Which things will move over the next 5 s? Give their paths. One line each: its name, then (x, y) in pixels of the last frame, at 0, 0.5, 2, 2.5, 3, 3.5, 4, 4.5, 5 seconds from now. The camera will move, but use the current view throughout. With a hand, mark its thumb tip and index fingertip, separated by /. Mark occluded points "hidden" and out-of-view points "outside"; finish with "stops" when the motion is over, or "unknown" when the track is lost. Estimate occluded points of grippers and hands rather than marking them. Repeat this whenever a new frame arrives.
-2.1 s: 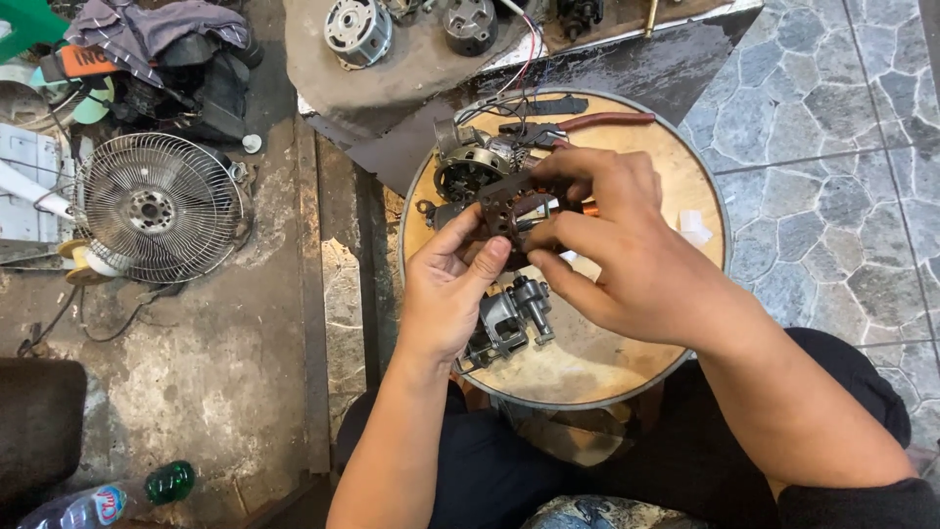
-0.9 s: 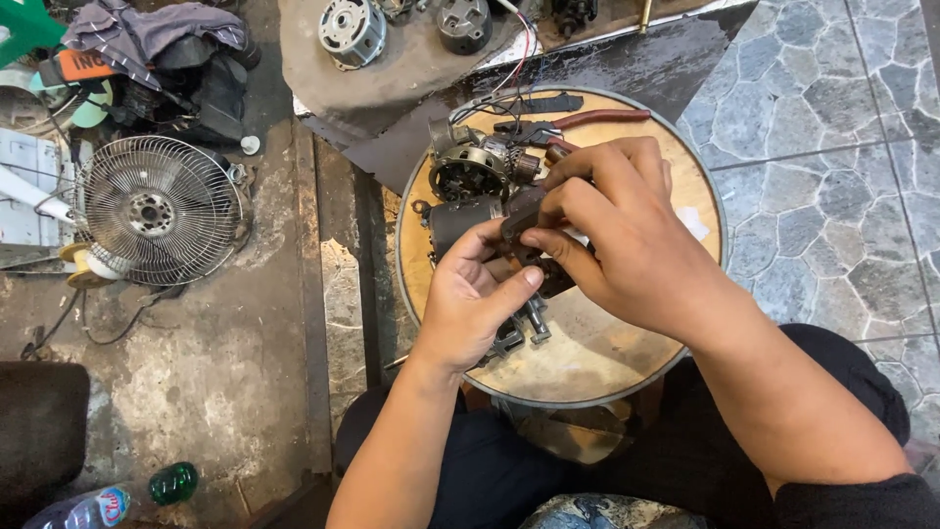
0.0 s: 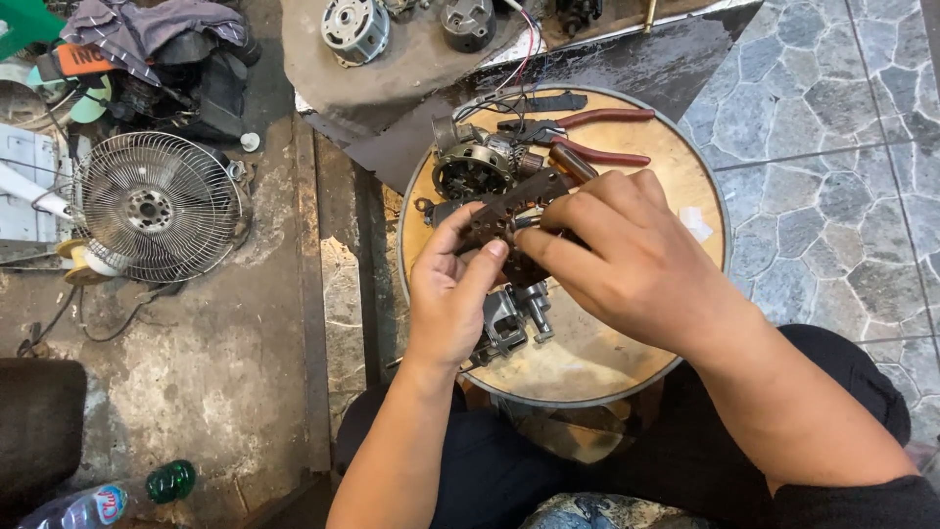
dark square motor stator core: (529, 228) (527, 227) (530, 217) (531, 217) (538, 223) (546, 244) (563, 248) (563, 260) (543, 235)
left hand: (500, 247)/(493, 209) (495, 245)/(485, 206) (494, 244)/(482, 196) (497, 245)/(481, 198) (521, 255)/(509, 207) (520, 265)/(513, 219) (528, 274)/(519, 233) (540, 281)/(526, 239) (522, 256)/(509, 218)
right hand: (543, 231)/(528, 234) (540, 226)/(520, 232) (539, 242)/(523, 227) (545, 230)/(554, 218) (526, 245)/(532, 232) (532, 214)/(546, 196) (541, 225)/(546, 201) (535, 249)/(546, 215) (565, 238)/(554, 229)

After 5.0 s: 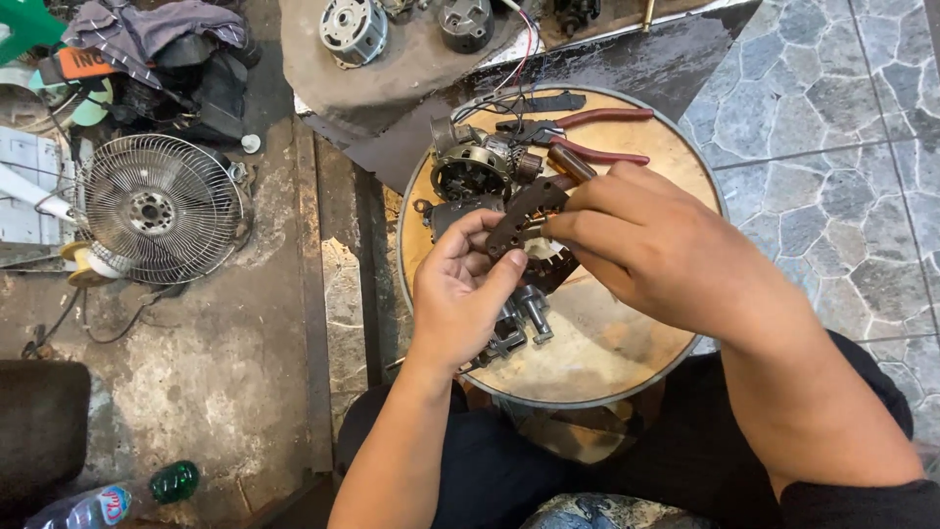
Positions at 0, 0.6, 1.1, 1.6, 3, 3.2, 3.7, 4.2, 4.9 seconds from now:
dark square motor stator core: (540, 237) (528, 230) (524, 225) (527, 223) (526, 222) (530, 223) (547, 239) (561, 244) (563, 254)
left hand: (520, 257)/(507, 220) (500, 249)/(495, 215) (494, 247)/(486, 209) (505, 252)/(498, 210) (516, 253)/(504, 212) (522, 256)/(507, 211) (526, 267)/(520, 225) (530, 276)/(518, 235) (533, 274)/(527, 248)
right hand: (563, 240)/(551, 230) (541, 229)/(532, 230) (538, 243)/(510, 223) (551, 236)/(522, 229) (530, 255)/(533, 248) (530, 248)/(533, 244) (529, 227)/(544, 209) (537, 240)/(551, 181) (534, 240)/(539, 192)

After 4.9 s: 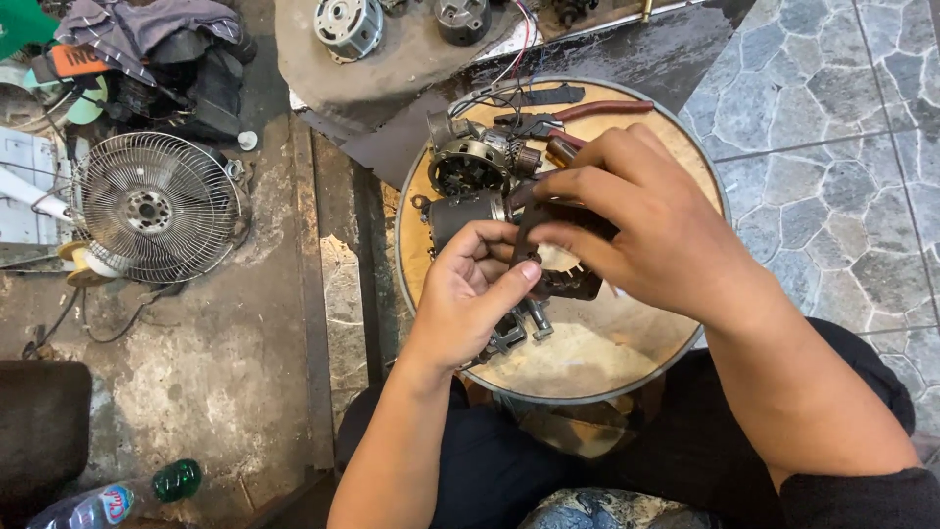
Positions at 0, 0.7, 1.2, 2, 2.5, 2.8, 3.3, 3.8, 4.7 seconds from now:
dark square motor stator core: (562, 250) (555, 243) (554, 249) (534, 232) (532, 237) (531, 236) (530, 231) (534, 223) (528, 215)
left hand: (533, 270)/(526, 243) (526, 265)/(520, 234) (535, 267)/(530, 236) (503, 252)/(500, 218) (501, 251)/(500, 217) (501, 251)/(500, 218) (499, 248)/(499, 217) (501, 251)/(491, 205) (493, 242)/(482, 197)
right hand: (533, 236)/(538, 187) (545, 234)/(541, 228) (543, 234)/(536, 223) (549, 228)/(537, 229) (538, 231)/(526, 237) (535, 233)/(526, 236) (545, 241)/(522, 220) (554, 243)/(523, 232) (530, 226)/(527, 218)

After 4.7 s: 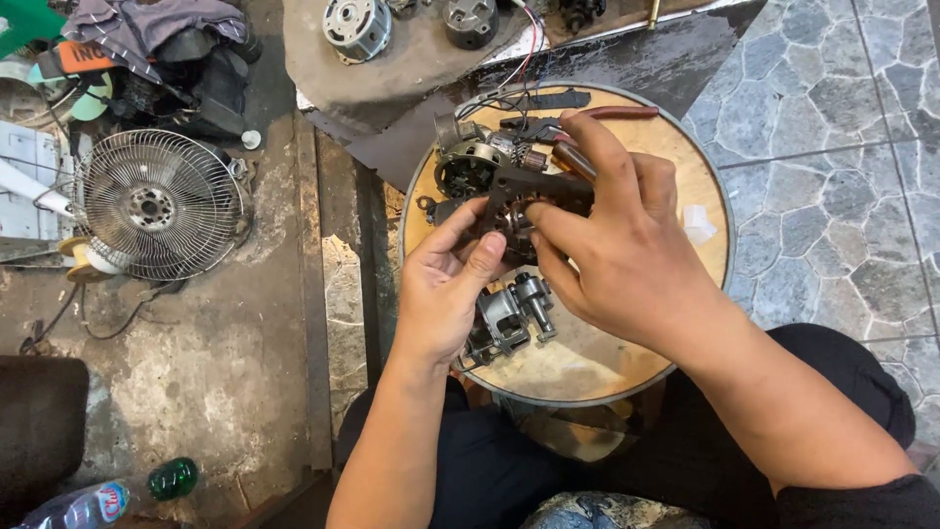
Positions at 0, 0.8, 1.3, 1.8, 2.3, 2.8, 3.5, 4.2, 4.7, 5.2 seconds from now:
dark square motor stator core: (535, 217) (536, 219) (537, 218) (544, 219) (544, 214) (546, 223) (528, 217) (537, 238) (524, 240) (525, 239)
left hand: (498, 243)/(488, 199) (501, 243)/(493, 202) (503, 243)/(495, 202) (513, 252)/(504, 205) (521, 253)/(511, 203) (526, 259)/(513, 208) (514, 252)/(499, 201) (530, 263)/(513, 208) (512, 262)/(500, 216) (512, 264)/(498, 218)
right hand: (537, 229)/(534, 220) (543, 258)/(532, 243) (534, 257)/(526, 241) (529, 253)/(521, 240) (543, 249)/(535, 238) (533, 256)/(525, 240) (509, 250)/(503, 238) (520, 270)/(512, 262) (526, 261)/(520, 243) (529, 258)/(520, 237)

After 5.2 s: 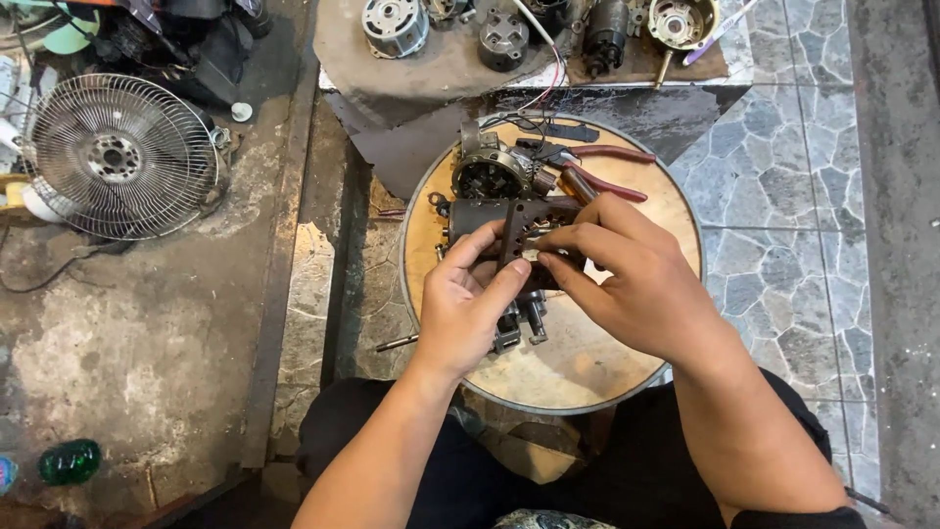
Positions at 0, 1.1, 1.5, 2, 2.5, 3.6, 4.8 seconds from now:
dark square motor stator core: (542, 242) (556, 249) (564, 250) (559, 250) (564, 255) (539, 247) (531, 236)
left hand: (524, 265)/(514, 222) (528, 283)/(520, 230) (527, 280)/(523, 230) (523, 280)/(520, 231) (524, 281)/(529, 239) (520, 267)/(512, 230) (503, 257)/(493, 215)
right hand: (547, 258)/(543, 238) (547, 244)/(558, 227) (538, 242)/(575, 164) (540, 247)/(551, 207) (541, 257)/(556, 218) (568, 231)/(573, 180) (567, 249)/(564, 203)

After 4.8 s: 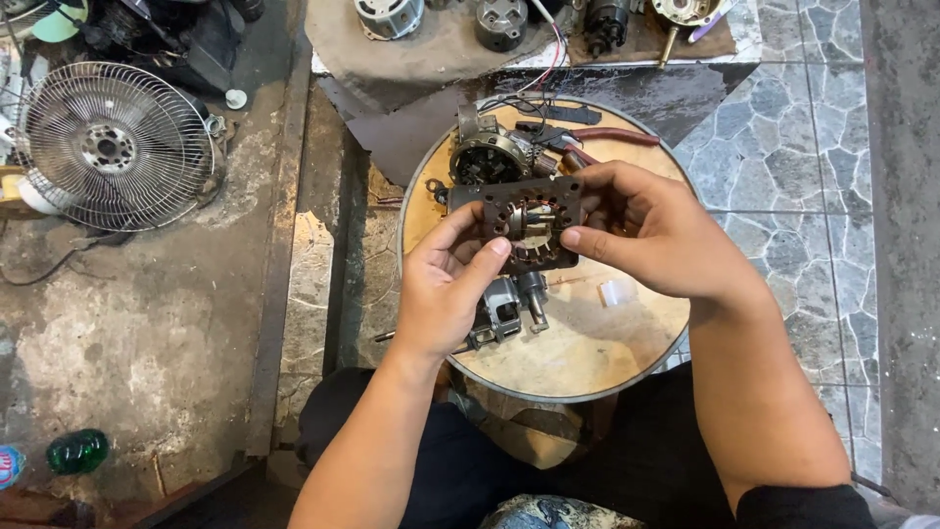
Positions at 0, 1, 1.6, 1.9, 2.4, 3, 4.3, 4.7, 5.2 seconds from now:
dark square motor stator core: (532, 225) (535, 247) (559, 269) (572, 268) (580, 288) (561, 262) (537, 241) (540, 235) (544, 231)
left hand: (503, 247)/(493, 203) (508, 255)/(503, 230) (526, 273)/(528, 239) (533, 285)/(537, 238) (549, 307)/(536, 262) (535, 276)/(528, 239) (511, 258)/(500, 215) stops
right hand: (569, 238)/(566, 190) (558, 258)/(564, 188) (544, 240)/(558, 224) (556, 238)/(554, 220) (553, 270)/(548, 252) (571, 263)/(574, 232) (550, 249)/(526, 234) (561, 246)/(523, 244) (565, 250)/(523, 249)

